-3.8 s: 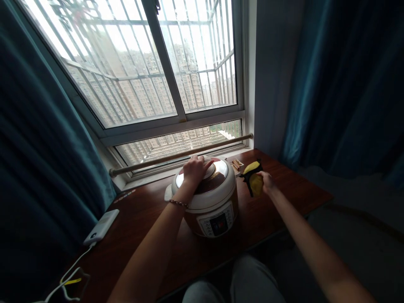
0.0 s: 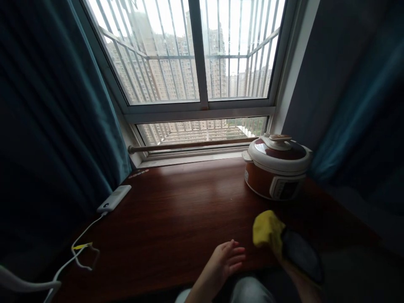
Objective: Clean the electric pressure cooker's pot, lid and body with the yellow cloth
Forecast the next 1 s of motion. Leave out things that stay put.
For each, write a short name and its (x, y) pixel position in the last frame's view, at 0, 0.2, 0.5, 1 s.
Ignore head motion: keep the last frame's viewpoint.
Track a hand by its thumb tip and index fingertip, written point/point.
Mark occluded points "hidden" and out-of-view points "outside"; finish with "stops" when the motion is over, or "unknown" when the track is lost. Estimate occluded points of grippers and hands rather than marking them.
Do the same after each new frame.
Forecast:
yellow cloth with black trim: hidden (250, 249) (234, 243) (231, 246)
left hand: (231, 238)/(236, 243) (229, 241)/(226, 238) (226, 238)/(222, 231) (221, 245)/(220, 236)

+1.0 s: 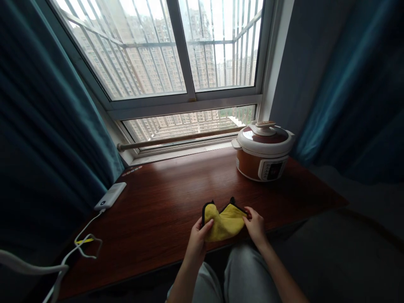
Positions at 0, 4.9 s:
yellow cloth with black trim: (224, 222) (281, 203)
left hand: (214, 221)/(214, 215) (67, 277)/(54, 268)
right hand: (245, 216)/(245, 209) (275, 214)/(275, 205)

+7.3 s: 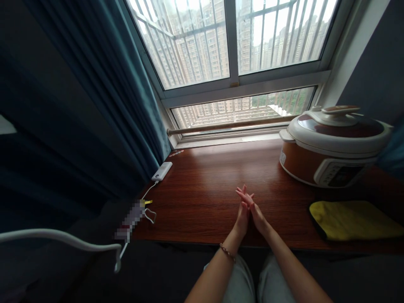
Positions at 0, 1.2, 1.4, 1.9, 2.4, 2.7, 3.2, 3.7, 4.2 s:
yellow cloth with black trim: (353, 221) (353, 221) (353, 221) (353, 221) (333, 219) (269, 213) (258, 211) (216, 208) (195, 209)
left hand: (243, 202)/(247, 188) (262, 199)/(268, 200) (262, 201)/(263, 193) (254, 198)/(256, 193) (260, 204)/(263, 196) (273, 216)/(275, 205) (268, 213)/(269, 202) (227, 211)/(228, 199) (265, 150)/(265, 156)
right hand: (251, 204)/(237, 195) (256, 198)/(254, 188) (262, 196)/(264, 187) (275, 201)/(271, 201) (305, 221)/(302, 215) (284, 214)/(279, 210) (275, 217)/(269, 207) (284, 220)/(277, 211) unknown

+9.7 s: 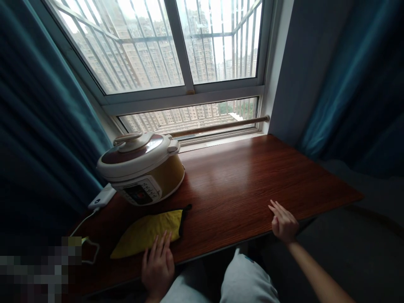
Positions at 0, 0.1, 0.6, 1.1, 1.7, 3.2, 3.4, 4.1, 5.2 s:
yellow cloth with black trim: (151, 232) (151, 232) (151, 232) (151, 232) (151, 232) (151, 232) (152, 233) (185, 224) (214, 211)
left hand: (169, 251)/(170, 232) (169, 251)/(170, 232) (170, 251)/(170, 233) (170, 251)/(170, 233) (168, 252)/(168, 234) (182, 222)/(180, 212) (184, 224)/(185, 212) (185, 219)/(182, 212) (132, 179)/(133, 178)
right hand: (274, 218)/(269, 205) (274, 218)/(268, 205) (275, 217)/(269, 206) (275, 218)/(269, 206) (275, 217)/(269, 206) (185, 204)/(183, 206) (180, 218)/(182, 217) (192, 217)/(193, 213) (190, 149)/(184, 151)

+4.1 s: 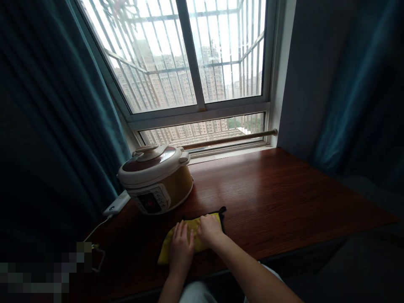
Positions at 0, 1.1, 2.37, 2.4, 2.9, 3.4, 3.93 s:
electric pressure cooker: (157, 179) (157, 179) (166, 175) (168, 175) (189, 171) (202, 168) (201, 168)
yellow cloth with black trim: (192, 237) (221, 224) stops
left hand: (192, 231)/(190, 224) (147, 186)/(148, 184) (172, 182)/(177, 179) (174, 181)/(180, 178) (208, 175)/(210, 175) (222, 175)/(225, 176) (177, 177)/(176, 178)
right hand: (199, 228)/(200, 224) (200, 159)/(194, 161) (209, 155)/(205, 153) (211, 155)/(207, 152) (236, 152)/(232, 149) (249, 152)/(244, 148) (248, 150)/(243, 146)

